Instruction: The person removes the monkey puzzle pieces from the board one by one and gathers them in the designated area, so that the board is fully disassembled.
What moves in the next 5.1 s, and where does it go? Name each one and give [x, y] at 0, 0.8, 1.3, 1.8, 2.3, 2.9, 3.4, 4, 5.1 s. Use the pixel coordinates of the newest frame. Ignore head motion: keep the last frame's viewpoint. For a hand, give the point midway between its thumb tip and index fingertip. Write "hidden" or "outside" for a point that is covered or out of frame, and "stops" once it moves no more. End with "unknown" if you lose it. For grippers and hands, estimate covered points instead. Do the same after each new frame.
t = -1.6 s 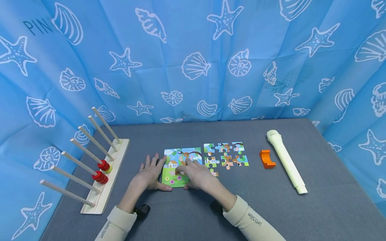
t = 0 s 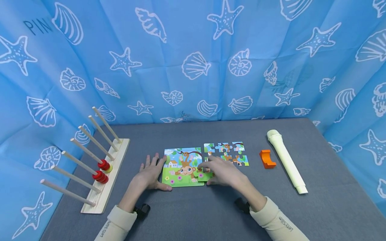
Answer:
green edge puzzle piece with monkey chin: [204, 177] [229, 178] stops
right hand: [206, 178] [230, 180] [229, 179] [230, 179] [215, 178] [197, 181] stops

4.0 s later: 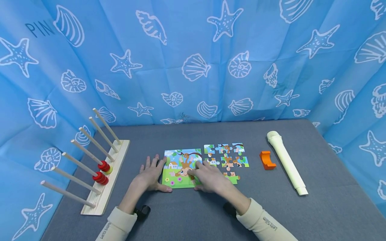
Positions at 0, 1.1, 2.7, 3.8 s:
green corner puzzle piece with flower: [196, 179] [196, 178] [227, 175] hidden
right hand: [194, 184] [195, 181] [229, 177] unknown

